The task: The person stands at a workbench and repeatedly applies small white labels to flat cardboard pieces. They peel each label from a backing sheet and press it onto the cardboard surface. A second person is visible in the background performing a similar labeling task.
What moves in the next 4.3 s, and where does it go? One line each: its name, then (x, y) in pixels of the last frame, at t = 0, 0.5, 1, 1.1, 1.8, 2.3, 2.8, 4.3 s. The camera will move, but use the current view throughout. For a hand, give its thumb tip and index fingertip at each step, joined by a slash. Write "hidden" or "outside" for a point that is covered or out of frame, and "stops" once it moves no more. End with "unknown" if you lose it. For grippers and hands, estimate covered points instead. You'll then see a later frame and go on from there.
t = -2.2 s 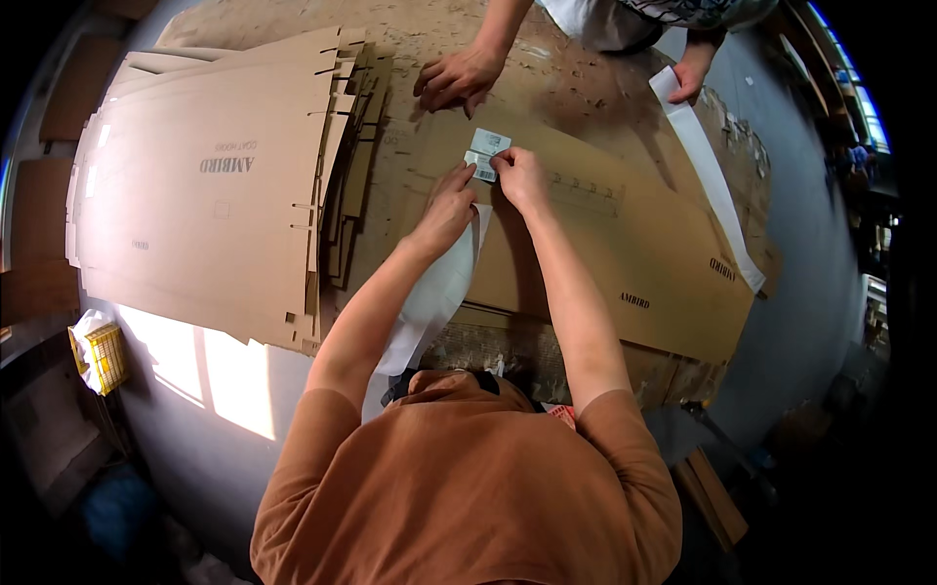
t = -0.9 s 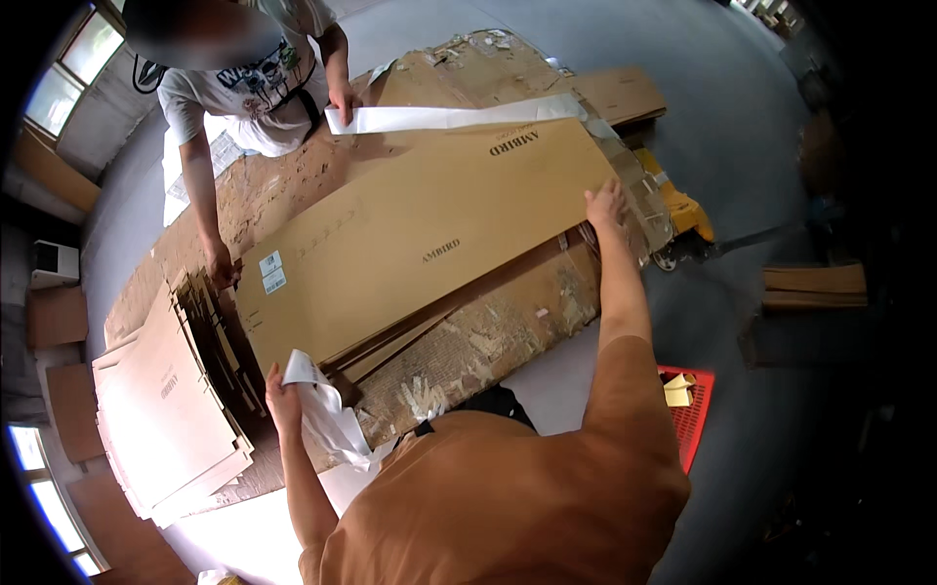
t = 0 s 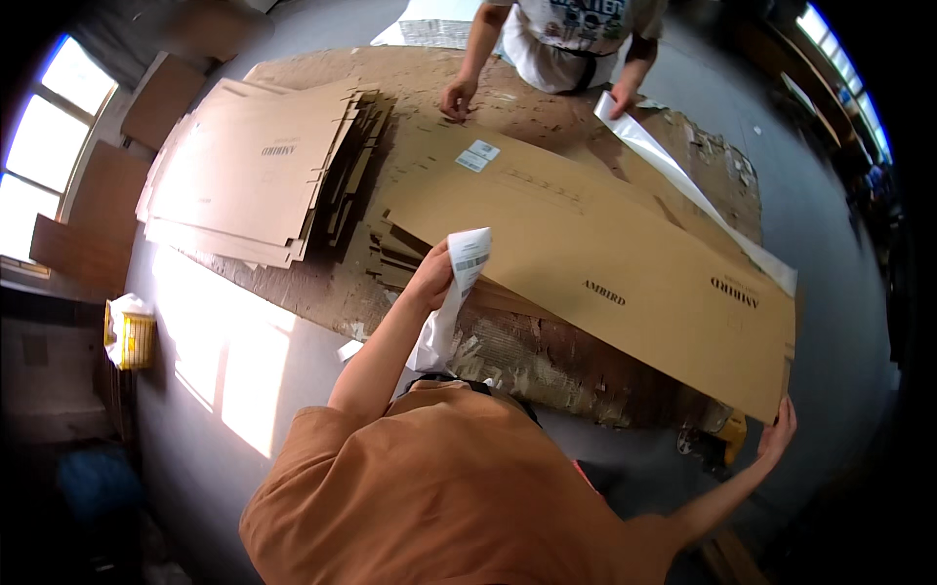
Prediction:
white label backing strip: (451, 295) (466, 316) (262, 275) (245, 268) (244, 248) (244, 230) (369, 276) (409, 280)
flat AMBIRD cardboard sheet: (593, 249) (585, 240) (374, 173) (317, 175) (237, 193) stops
small white barcode label: hidden hidden hidden hidden hidden hidden (406, 226) (475, 181)
left hand: (466, 242)/(479, 235) (487, 277)/(496, 269) (226, 194)/(226, 186) (186, 227)/(188, 217) unknown
right hand: (786, 399)/(783, 391) (761, 449)/(766, 443) (597, 315)/(598, 303) (503, 268)/(506, 259) (310, 265)/(319, 268) (282, 226)/(288, 177) (421, 226)/(423, 215) (486, 177)/(488, 179)

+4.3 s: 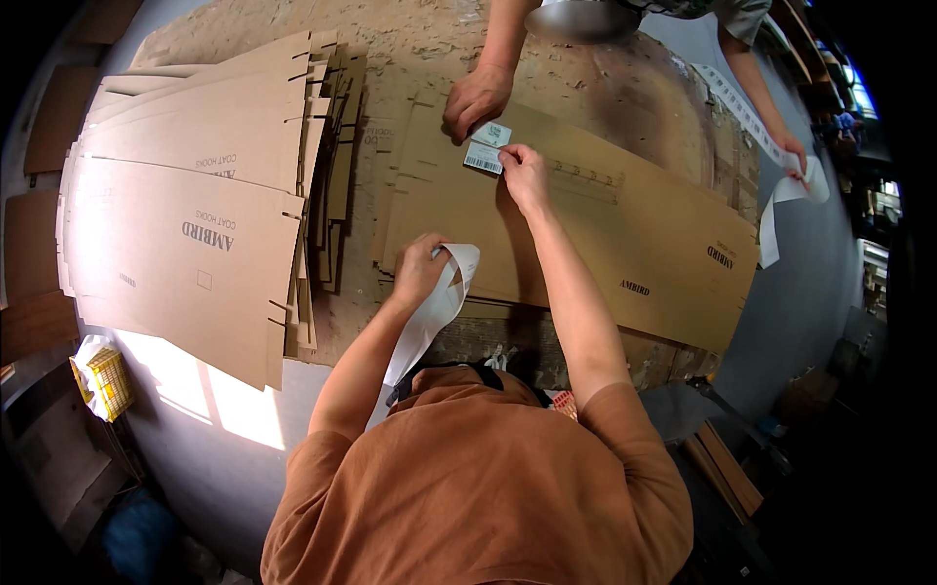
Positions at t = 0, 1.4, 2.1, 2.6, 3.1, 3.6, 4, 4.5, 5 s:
white label backing strip: (435, 310) (416, 326) (457, 399) (446, 350) (446, 325) (444, 327) (434, 335) (425, 345) (430, 353)
flat AMBIRD cardboard sheet: hidden hidden (577, 222) (577, 222) (577, 222) (577, 222) (577, 222) (608, 228) (606, 226)
small white barcode label: hidden hidden (496, 396) (516, 315) (465, 165) (455, 167) (464, 167) stops
left hand: (446, 250)/(447, 243) (433, 265)/(429, 263) (479, 346)/(482, 336) (448, 306)/(443, 294) (452, 277)/(451, 267) (451, 273)/(448, 265) (437, 285)/(432, 277) (426, 287)/(427, 275) (426, 291)/(425, 272)
right hand: (501, 154)/(500, 154) (492, 242)/(502, 200) (504, 354)/(498, 338) (528, 277)/(524, 273) (479, 152)/(479, 151) (472, 153)/(491, 136) (570, 239)/(581, 227) (710, 315)/(722, 317) (725, 298)/(730, 304)

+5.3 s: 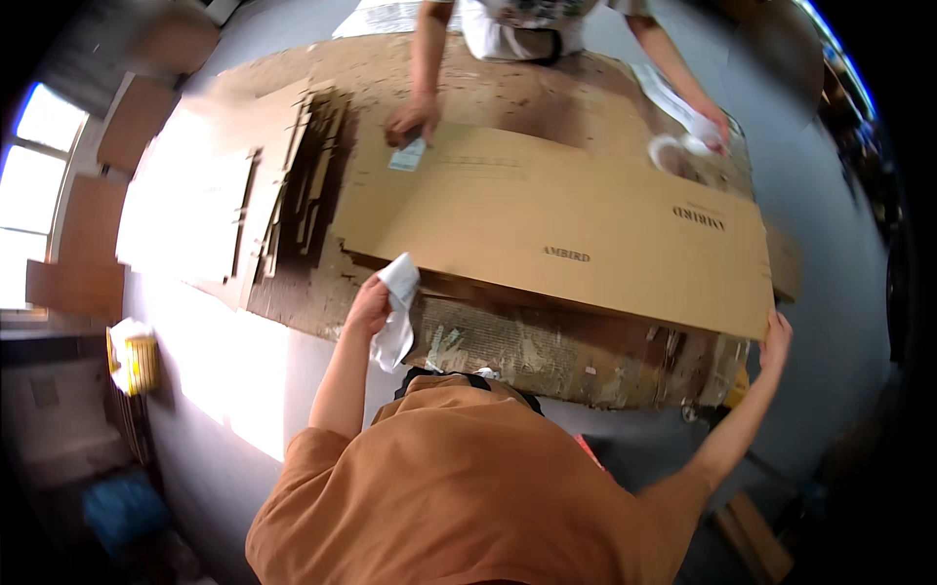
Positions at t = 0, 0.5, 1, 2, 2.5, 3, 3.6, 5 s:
white label backing strip: (395, 310) (337, 285) (232, 322) (349, 284) (398, 280) (398, 285) (396, 286) (414, 290)
flat AMBIRD cardboard sheet: (556, 219) (520, 170) (213, 165) (221, 184) stops
flat AMBIRD cardboard sheet: hidden hidden (501, 206) (501, 206) (501, 206) (501, 206) (501, 206) (549, 219)
small white barcode label: hidden hidden hidden (355, 230) (364, 174) (376, 151) (374, 147) (158, 170)
left hand: (396, 272)/(403, 269) (338, 221)/(337, 211) (174, 320)/(168, 305) (356, 229)/(359, 227) (389, 239)/(387, 235) (394, 246)/(393, 243) (395, 244)/(394, 241) (408, 270)/(404, 262)
right hand: (772, 307)/(765, 309) (742, 352)/(737, 347) (351, 205)/(355, 197) (370, 220)/(374, 208) (442, 197)/(445, 202) (446, 177)/(449, 179) (445, 172)/(448, 173) (701, 312)/(724, 323)

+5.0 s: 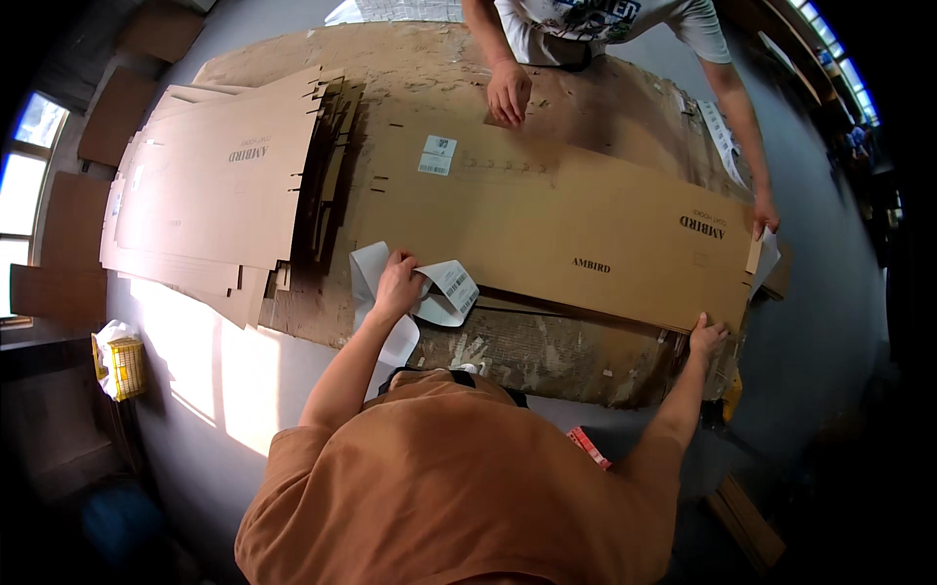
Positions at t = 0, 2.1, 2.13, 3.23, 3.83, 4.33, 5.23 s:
white label backing strip: (432, 295) (408, 292) (407, 290) (379, 291) (454, 325) (446, 325) (431, 313)
flat AMBIRD cardboard sheet: (564, 219) (240, 173) (241, 171) (224, 171) (196, 192) stops
flat AMBIRD cardboard sheet: hidden (542, 216) (542, 216) (542, 216) (588, 241) (583, 230) (515, 183)
small white barcode label: hidden (444, 183) (445, 177) (430, 166) stops
left hand: (425, 275)/(420, 266) (408, 250)/(394, 198) (402, 251)/(392, 202) (351, 253)/(322, 205) (453, 279)/(458, 273) (447, 283)/(460, 268) (431, 260)/(438, 239)
right hand: (705, 312)/(725, 321) (465, 181)/(464, 185) (464, 176)/(464, 179) (486, 190)/(498, 189) (696, 313)/(715, 319) (723, 314)/(730, 323) (712, 358)/(707, 358)

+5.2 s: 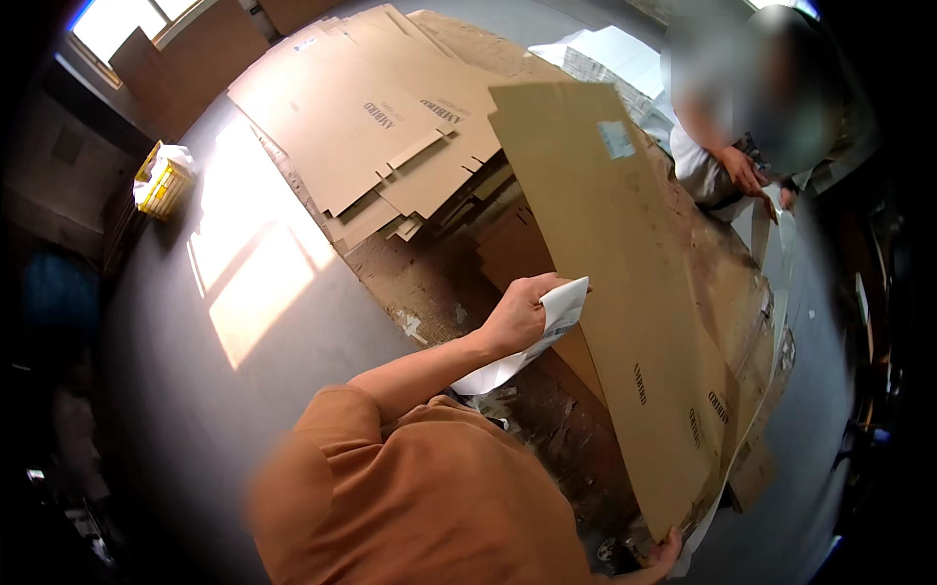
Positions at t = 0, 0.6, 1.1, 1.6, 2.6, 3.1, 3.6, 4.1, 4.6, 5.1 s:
white label backing strip: (530, 339) (330, 277) (348, 256) (454, 303) (495, 298) (499, 295) (498, 300) (472, 296) (391, 286) (418, 330)
flat AMBIRD cardboard sheet: (622, 285) (385, 88) (363, 110) stops
small white barcode label: hidden hidden hidden (486, 254) (583, 230) (580, 217) stops
small white barcode label: hidden hidden hidden hidden hidden hidden hidden (513, 245) (351, 245) (367, 295)
left hand: (562, 297)/(575, 285) (287, 246)/(279, 225) (324, 216)/(325, 200) (495, 254)/(500, 247) (536, 258)/(546, 254) (552, 248)/(558, 247) (551, 251)/(556, 250) (489, 256)/(489, 253) (391, 238)/(396, 217) (412, 258)/(401, 229)
right hand: (679, 522)/(674, 520) (489, 219)/(492, 224) (413, 212)/(426, 199) (512, 265)/(519, 243) (594, 239)/(593, 243) (587, 233)/(588, 236) (585, 238)/(595, 225) (520, 278)/(534, 251) (416, 263)/(417, 215) (432, 272)/(434, 251)

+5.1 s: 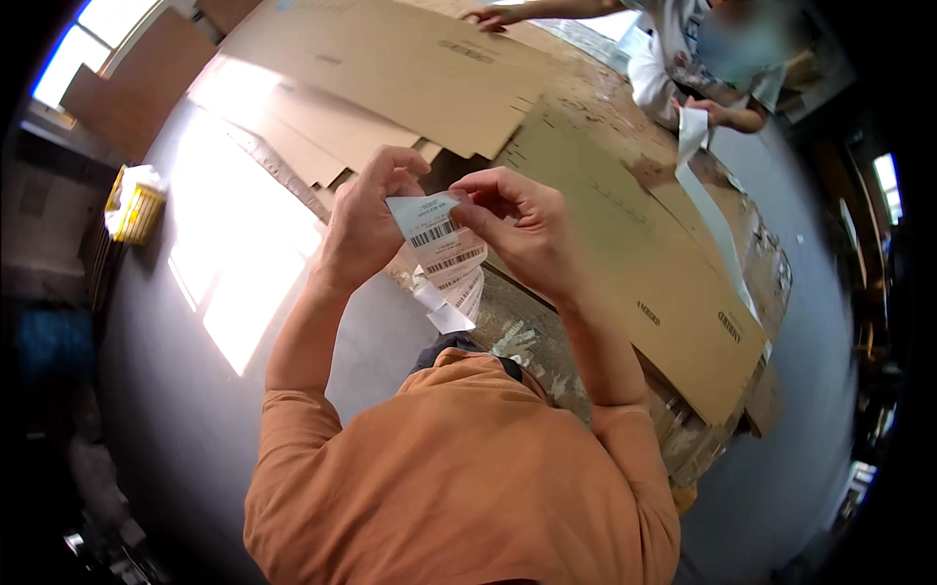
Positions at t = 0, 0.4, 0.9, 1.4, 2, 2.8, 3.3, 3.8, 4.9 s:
white label backing strip: (449, 271) (490, 271) (517, 263) (516, 272) (513, 298) (518, 306) (536, 286) (386, 220) (409, 199)
flat AMBIRD cardboard sheet: (630, 249) (630, 249) (630, 249) (630, 249) (664, 301) (637, 283) (650, 271) (468, 118) (335, 70)
small white barcode label: (429, 221) (578, 187) (565, 157) (566, 150) (590, 166) (590, 166) (590, 166) (590, 166) hidden
left hand: (432, 205)/(419, 177) (502, 234)/(510, 228) (540, 207)/(542, 205) (536, 209)/(542, 208) (540, 278)/(544, 275) (554, 278)/(558, 279) (605, 258)/(610, 261) (342, 165)/(349, 151) (419, 178)/(422, 167)
right hand: (460, 211)/(458, 192) (580, 211)/(579, 210) (570, 181)/(570, 185) (571, 181)/(588, 183) (699, 412)/(712, 421) (749, 422)/(746, 424) (739, 467)/(735, 465) (649, 296)/(658, 284) (445, 182)/(446, 154)

